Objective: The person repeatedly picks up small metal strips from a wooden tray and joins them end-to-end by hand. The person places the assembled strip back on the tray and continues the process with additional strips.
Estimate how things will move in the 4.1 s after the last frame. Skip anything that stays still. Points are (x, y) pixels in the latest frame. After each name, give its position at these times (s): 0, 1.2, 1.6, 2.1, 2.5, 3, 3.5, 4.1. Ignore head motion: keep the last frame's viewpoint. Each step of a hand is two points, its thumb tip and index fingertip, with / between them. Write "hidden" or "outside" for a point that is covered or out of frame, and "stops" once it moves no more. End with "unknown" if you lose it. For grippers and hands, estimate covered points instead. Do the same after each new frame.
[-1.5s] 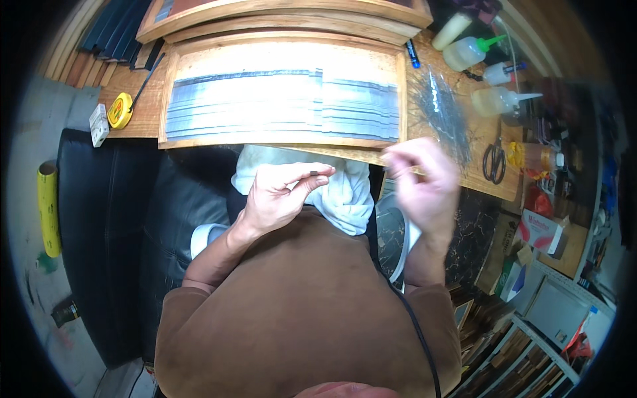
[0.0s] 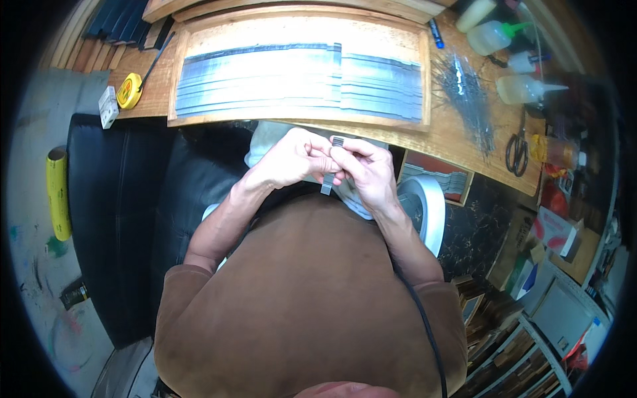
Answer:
narrow bundle of metal strips: (331, 166) (332, 176) (334, 176) (335, 179) (334, 176) (331, 168) (327, 165) (325, 177)
left hand: (340, 164)/(344, 167) (340, 190)/(343, 182) (341, 191)/(336, 189) (340, 192)/(342, 178) (339, 192)/(341, 178) (338, 159)/(341, 160) (332, 168)/(337, 165) (324, 182)/(331, 174)
right hand: (335, 153)/(330, 146) (338, 194)/(357, 199) (339, 194)/(357, 200) (334, 189)/(353, 193) (334, 188)/(352, 194) (337, 163)/(337, 151) (328, 164)/(328, 152) (318, 186)/(319, 170)

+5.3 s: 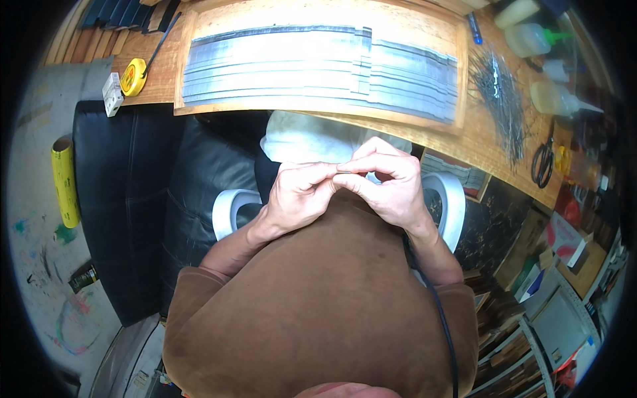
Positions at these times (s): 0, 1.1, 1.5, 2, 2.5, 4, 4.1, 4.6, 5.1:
narrow bundle of metal strips: (338, 172) (341, 178) (341, 178) (338, 179) (338, 178) (378, 164) (359, 161) (348, 167) (363, 160)
left hand: (342, 177)/(347, 170) (343, 184)/(349, 173) (345, 185)/(350, 175) (346, 186)/(353, 178) (347, 186)/(354, 175) (356, 144)/(372, 135) (342, 132)/(365, 132) (349, 144)/(351, 138) (366, 163)/(366, 160)

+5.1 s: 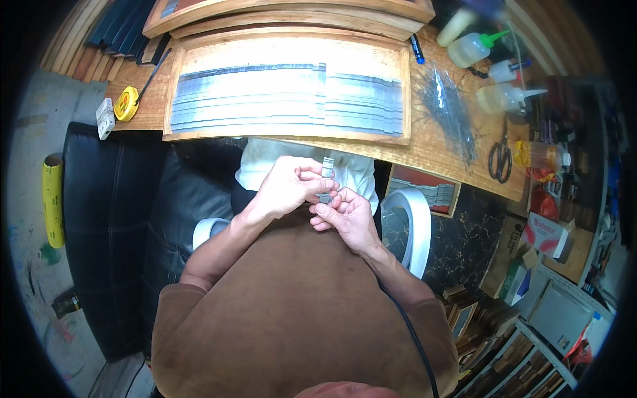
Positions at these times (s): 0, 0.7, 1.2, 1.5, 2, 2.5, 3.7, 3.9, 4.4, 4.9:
narrow bundle of metal strips: (326, 181) (329, 175) (313, 198) (315, 196) (318, 189) (316, 193) (315, 186) (316, 205) (317, 211) (315, 211)
left hand: (329, 183)/(330, 180) (333, 175)/(334, 180) (322, 190)/(324, 197) (323, 192)/(328, 197) (321, 192)/(326, 193) (323, 191)/(328, 194) (322, 177)/(328, 181) (322, 196)/(327, 199) (322, 203)/(328, 204) (322, 205)/(328, 206)
right hand: (320, 203)/(330, 205) (324, 193)/(340, 189) (322, 164)/(310, 171) (328, 175)/(314, 173) (332, 171)/(316, 173) (327, 177)/(313, 171) (318, 167)/(311, 162) (318, 184)/(315, 167) (316, 191)/(314, 179) (314, 192)/(312, 183)

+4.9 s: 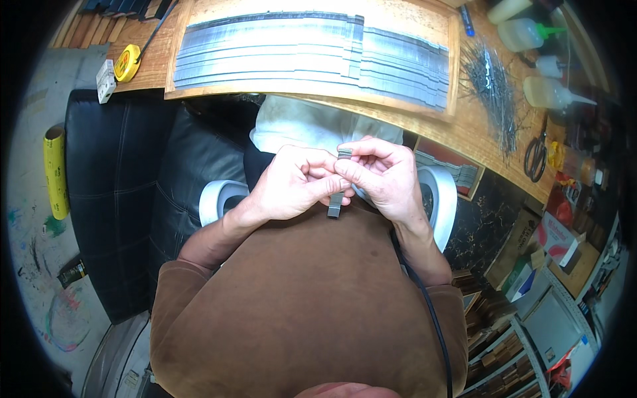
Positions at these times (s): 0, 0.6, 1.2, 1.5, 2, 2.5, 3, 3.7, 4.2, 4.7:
narrow bundle of metal strips: (338, 184) (335, 180) (324, 138) (325, 140) (327, 150) (329, 147) (330, 142) (324, 131) (302, 117) outside
left hand: (347, 179)/(353, 179) (341, 168)/(348, 167) (326, 134)/(334, 130) (326, 141)/(331, 134) (325, 134)/(330, 116) (326, 132)/(335, 108) (325, 132)/(333, 99) (328, 132)/(333, 124) (315, 114)/(324, 89) outside
right hand: (339, 163)/(337, 151) (342, 159)/(341, 140) (325, 174)/(347, 164) (323, 173)/(341, 165) (334, 183)/(353, 180) (344, 176)/(362, 181) (347, 173)/(366, 179) (327, 166)/(352, 166) (292, 95)/(287, 78) outside

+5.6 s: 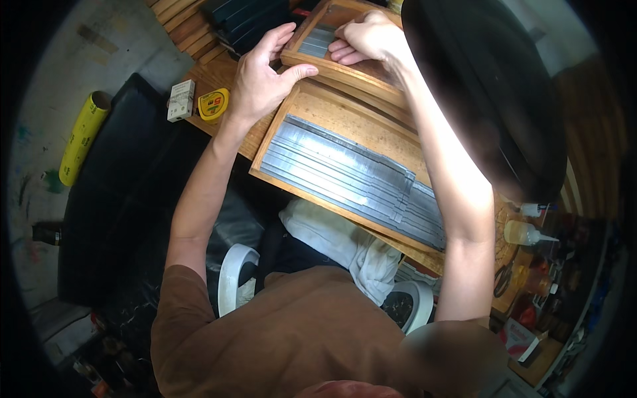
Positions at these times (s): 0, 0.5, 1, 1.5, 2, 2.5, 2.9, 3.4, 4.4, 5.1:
wide bundle of metal strips: (402, 196) (402, 196) (402, 196) (398, 195) (403, 208) (394, 232) (373, 267) (374, 263) (364, 265) (368, 267)
left hand: (317, 71)/(295, 26) (322, 70)/(298, 25) (380, 247)/(394, 228) (385, 239)/(398, 225) (402, 211)/(405, 179) (396, 226)/(396, 223) (378, 264)/(376, 263) (378, 260)/(377, 258) (370, 262)/(370, 253) (375, 263)/(375, 257)
right hand: (338, 28)/(333, 37) (339, 25)/(340, 39) (419, 168)/(417, 160) (399, 164)/(404, 166) (406, 194)/(406, 194) (381, 267)/(387, 255) (349, 290)/(352, 280) (352, 287)/(355, 278) unknown

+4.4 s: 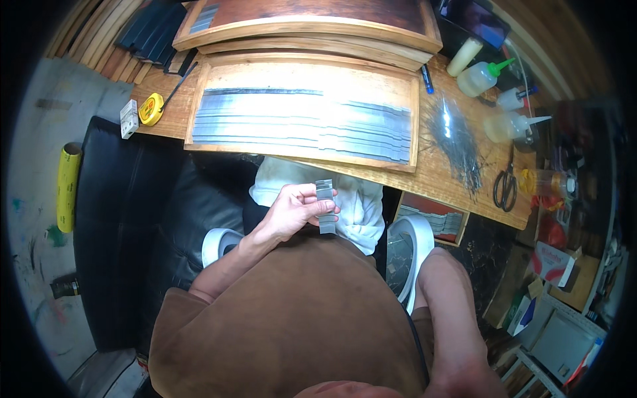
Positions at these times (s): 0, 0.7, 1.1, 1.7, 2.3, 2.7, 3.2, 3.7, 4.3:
left hand: (334, 202)/(337, 194) (334, 199)/(338, 194) (334, 202)/(337, 200) (334, 205)/(338, 203) (337, 209)/(343, 205) (335, 208)/(341, 204) (323, 201)/(327, 195) (323, 203)/(324, 202) (330, 220)/(336, 219)

